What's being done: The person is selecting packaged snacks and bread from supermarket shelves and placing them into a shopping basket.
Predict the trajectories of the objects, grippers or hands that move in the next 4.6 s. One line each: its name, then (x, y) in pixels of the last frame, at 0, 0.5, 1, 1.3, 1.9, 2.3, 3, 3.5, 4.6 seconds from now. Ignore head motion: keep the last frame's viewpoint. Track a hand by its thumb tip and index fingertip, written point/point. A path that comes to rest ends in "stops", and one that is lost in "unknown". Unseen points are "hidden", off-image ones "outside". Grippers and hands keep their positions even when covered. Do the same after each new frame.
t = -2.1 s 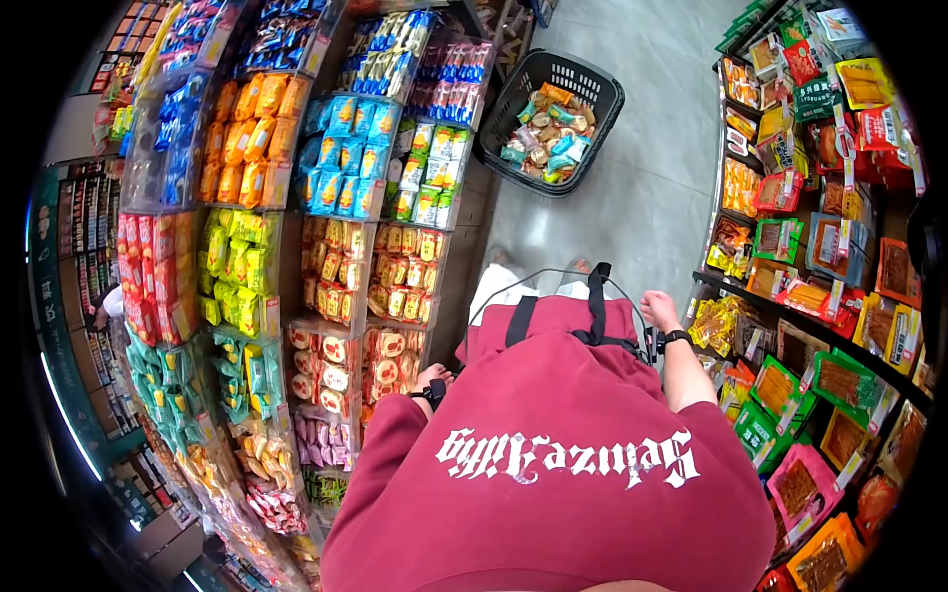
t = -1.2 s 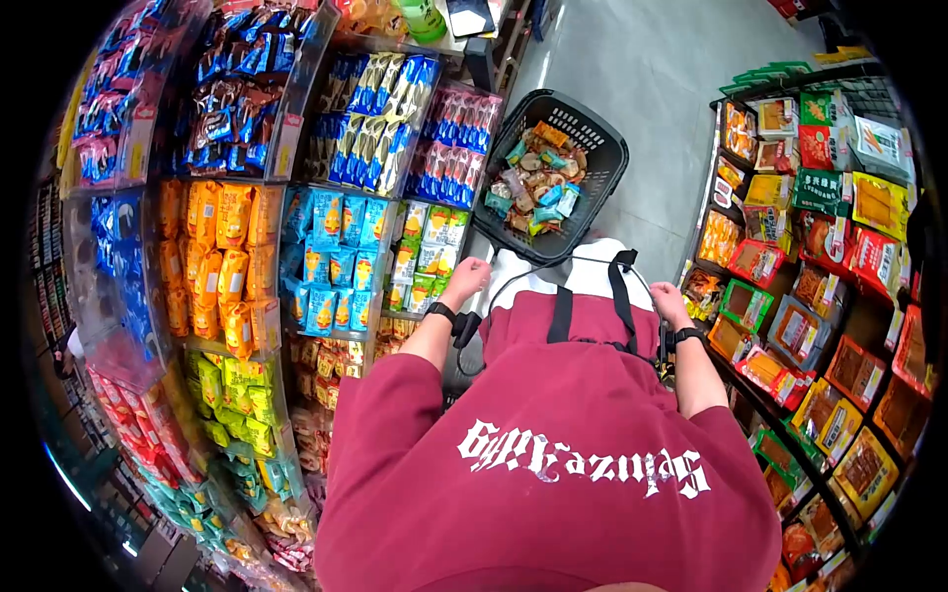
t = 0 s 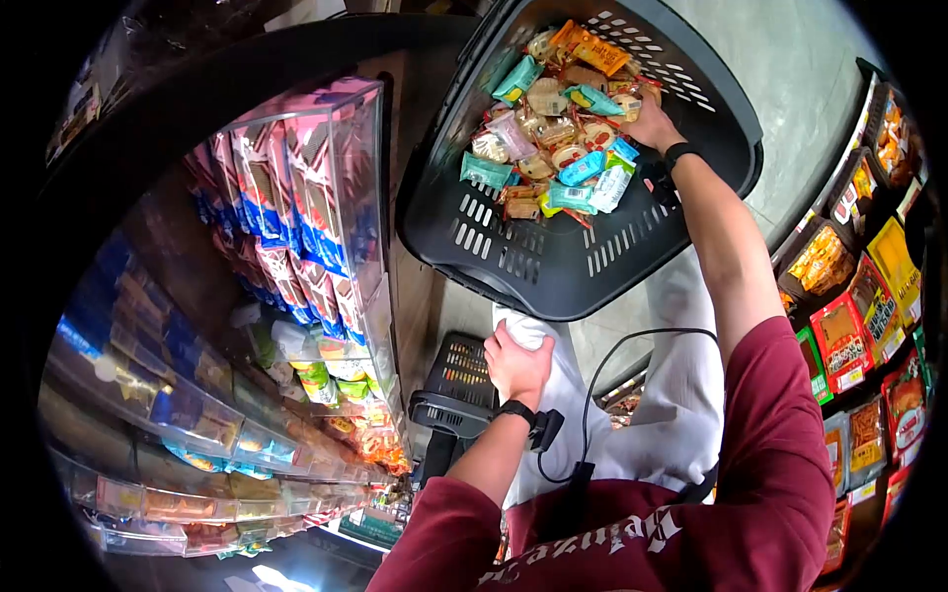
right hand: (614, 124)/(634, 93) (580, 175)/(572, 131) (569, 197)/(555, 150) (579, 192)/(583, 154) (567, 194)/(547, 162) (563, 206)/(545, 179) (559, 162)/(556, 127) (569, 175)/(551, 150) (582, 175)/(557, 155)

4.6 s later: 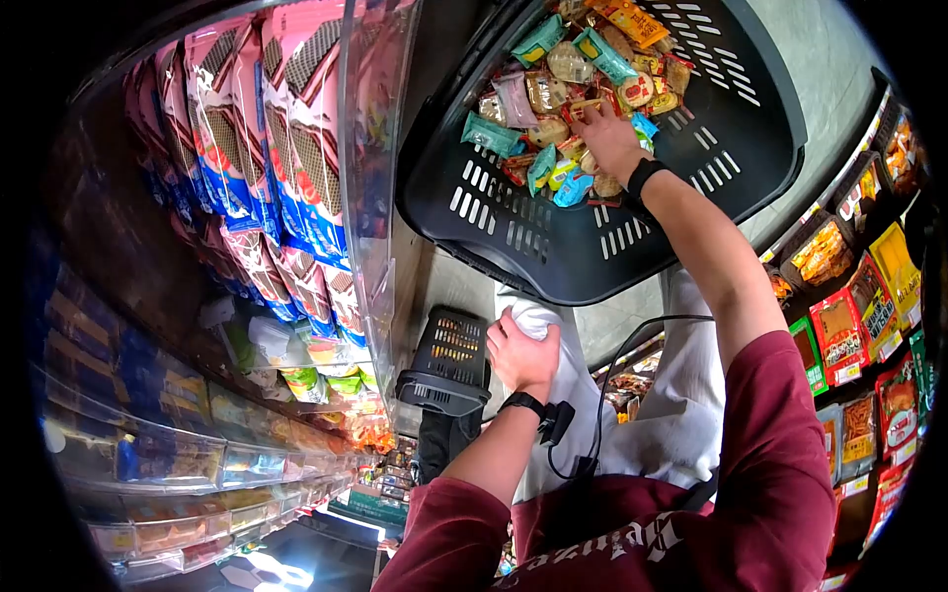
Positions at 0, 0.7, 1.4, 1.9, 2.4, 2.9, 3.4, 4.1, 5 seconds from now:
bunch of red-edged rice cracker packs: (590, 118) (830, 72) (799, 33) (790, 32) (789, 31) (788, 30) (786, 29) (810, 40) (757, 539)
round rice cracker pack: hidden hidden hidden hidden hidden (554, 90) (604, 92) (495, 428) (587, 493)
left hand: (541, 324)/(503, 309) (516, 308)/(499, 292) (573, 105)/(557, 85) (560, 108)/(521, 78) (553, 143)/(550, 115) (553, 79)/(533, 77) (609, 80)/(588, 77) (455, 435)/(478, 395) (582, 502)/(576, 487)
right hand: (598, 148)/(571, 124) (786, 68)/(824, 65) (772, 27)/(801, 49) (766, 28)/(798, 48) (765, 27)/(797, 46) (764, 27)/(796, 46) (765, 25)/(796, 45) (791, 42)/(814, 40) (723, 550)/(738, 521)

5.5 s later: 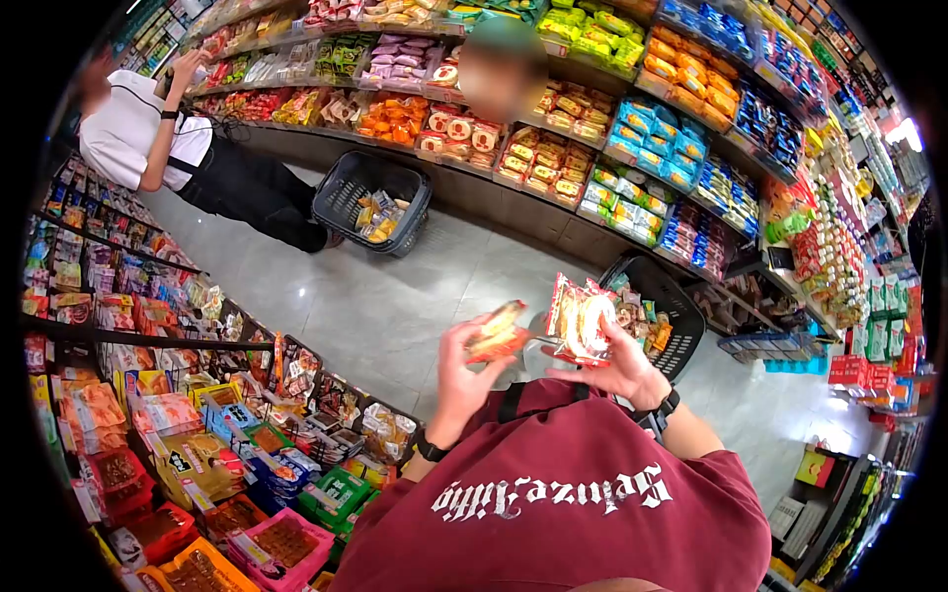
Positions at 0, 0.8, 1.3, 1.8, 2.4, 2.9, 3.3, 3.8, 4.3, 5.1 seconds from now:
bunch of red-edged rice cracker packs: (581, 320) (608, 159) (602, 132) (557, 96) (550, 96) (551, 95) (554, 100) (558, 101) (544, 97) (572, 89)
round rice cracker pack: (496, 332) (574, 171) (565, 126) (513, 87) (503, 83) (455, 141) (471, 142) (466, 133) hidden hidden
round rice cracker pack: hidden hidden hidden (521, 128) (521, 118) (534, 116) (534, 121) (526, 119) (520, 115) (500, 92)
left hand: (505, 356)/(477, 329) (575, 201)/(573, 169) (559, 141)/(561, 127) (507, 98)/(508, 85) (495, 91)/(491, 83) (451, 143)/(438, 144) (465, 144)/(467, 136) (473, 141)/(479, 136) (491, 93)/(487, 108) (487, 91)/(489, 93)
right hand: (597, 315)/(562, 313) (626, 157)/(580, 161) (615, 133)/(583, 132) (563, 95)/(542, 101) (553, 93)/(542, 104) (556, 90)/(545, 100) (558, 98)/(549, 103) (557, 100)/(555, 106) (550, 94)/(545, 101) (577, 86)/(570, 94)

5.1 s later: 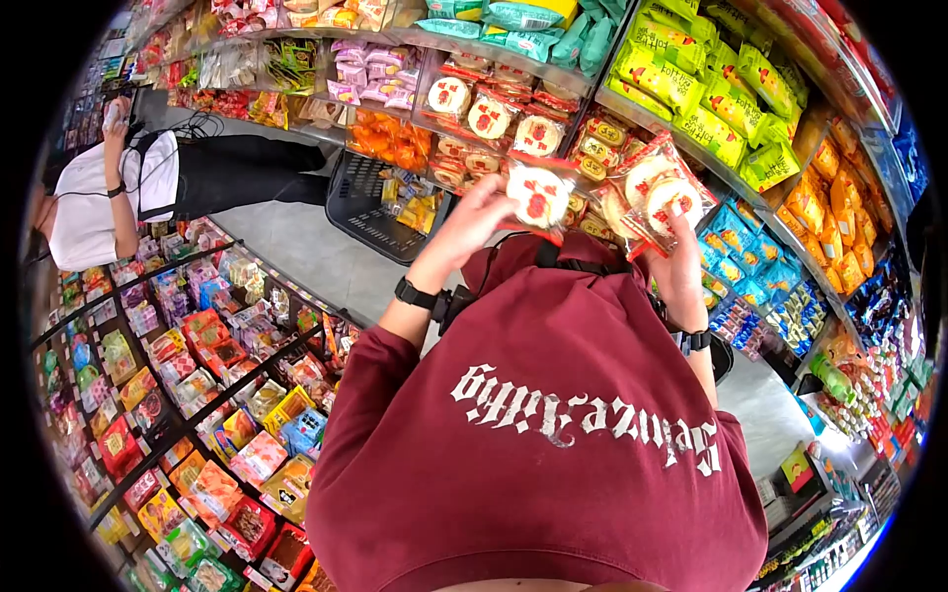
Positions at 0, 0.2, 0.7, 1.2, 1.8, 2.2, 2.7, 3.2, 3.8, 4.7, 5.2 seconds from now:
bunch of red-edged rice cracker packs: (659, 195) (662, 195) (658, 214) (651, 209) (637, 205) (659, 208) (671, 218) (618, 225) (611, 237) (613, 230) (620, 226)
round rice cracker pack: (536, 195) (504, 134) (486, 77) hidden hidden hidden hidden hidden hidden hidden hidden
round rice cracker pack: hidden hidden hidden (596, 213) (535, 158) (543, 102) (533, 96) hidden hidden hidden hidden
round rice cracker pack: hidden hidden hidden hidden hidden hidden hidden (605, 195) (577, 203) (463, 174) (460, 160)
left hand: (514, 202)/(517, 193) (489, 150)/(486, 136) (503, 68)/(500, 69) (571, 187)/(574, 180) (510, 156)/(508, 148) (523, 89)/(524, 86) (546, 94)/(535, 71) (578, 197)/(585, 173) (567, 223)/(567, 198) (456, 184)/(456, 170) (470, 177)/(472, 161)
right hand: (668, 208)/(654, 192) (668, 209)/(654, 192) (663, 229)/(654, 212) (656, 222)/(643, 204) (642, 216)/(631, 197) (664, 223)/(653, 205) (673, 233)/(664, 215) (616, 233)/(611, 212) (607, 241)/(599, 226) (613, 232)/(607, 218) (620, 227)/(615, 214)

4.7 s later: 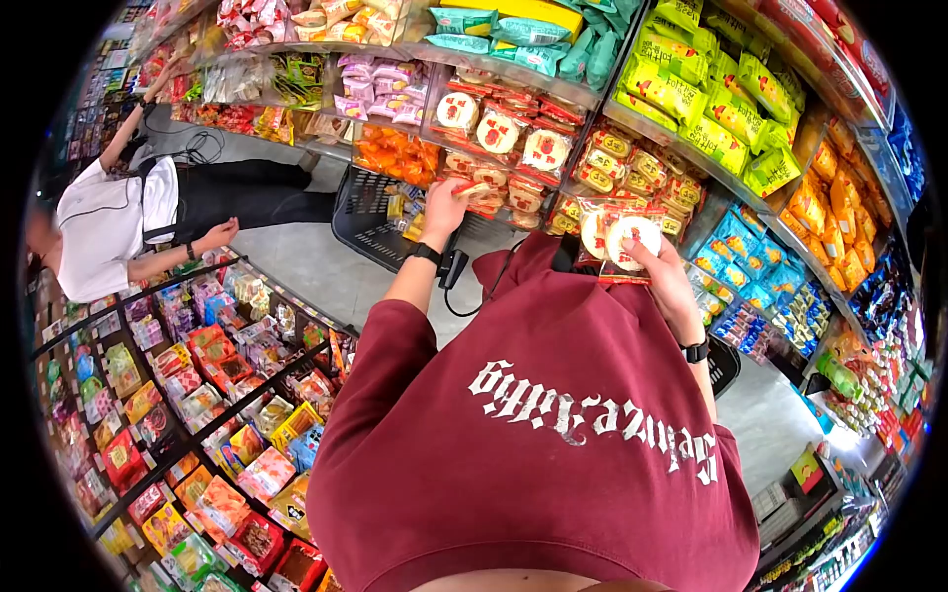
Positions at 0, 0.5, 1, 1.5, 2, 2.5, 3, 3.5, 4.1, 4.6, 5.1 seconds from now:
round rice cracker pack: (598, 234) (606, 226) (606, 217) (605, 209) (545, 162) (544, 150) stops
round rice cracker pack: hidden hidden hidden hidden (638, 238) (643, 236) (639, 234) (616, 214) (463, 113) (461, 97) hidden
left hand: (465, 198)/(464, 184) (478, 191)/(479, 175) (524, 191)/(523, 187) (578, 224)/(573, 211) (524, 176)/(521, 167) (528, 175)/(508, 145) (544, 182)/(534, 152) (582, 216)/(580, 211) (449, 129)/(449, 131) (472, 81)/(463, 78) (436, 139)/(439, 143)

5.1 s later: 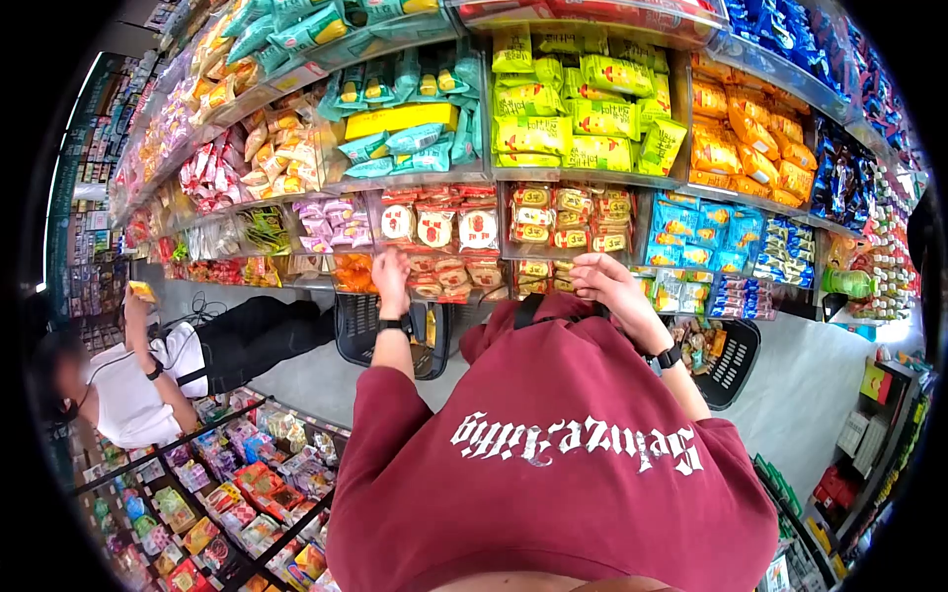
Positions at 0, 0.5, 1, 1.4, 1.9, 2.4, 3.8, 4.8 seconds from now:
left hand: (391, 247)/(396, 250) (477, 427)/(472, 428) (436, 350)/(440, 348) (466, 404)/(466, 410) (508, 385)/(510, 384) (558, 420)/(556, 418) (631, 420)/(621, 412) (633, 420)/(623, 412)
right hand: (582, 271)/(572, 261) (578, 310)/(571, 301) (692, 325)/(692, 318) unknown

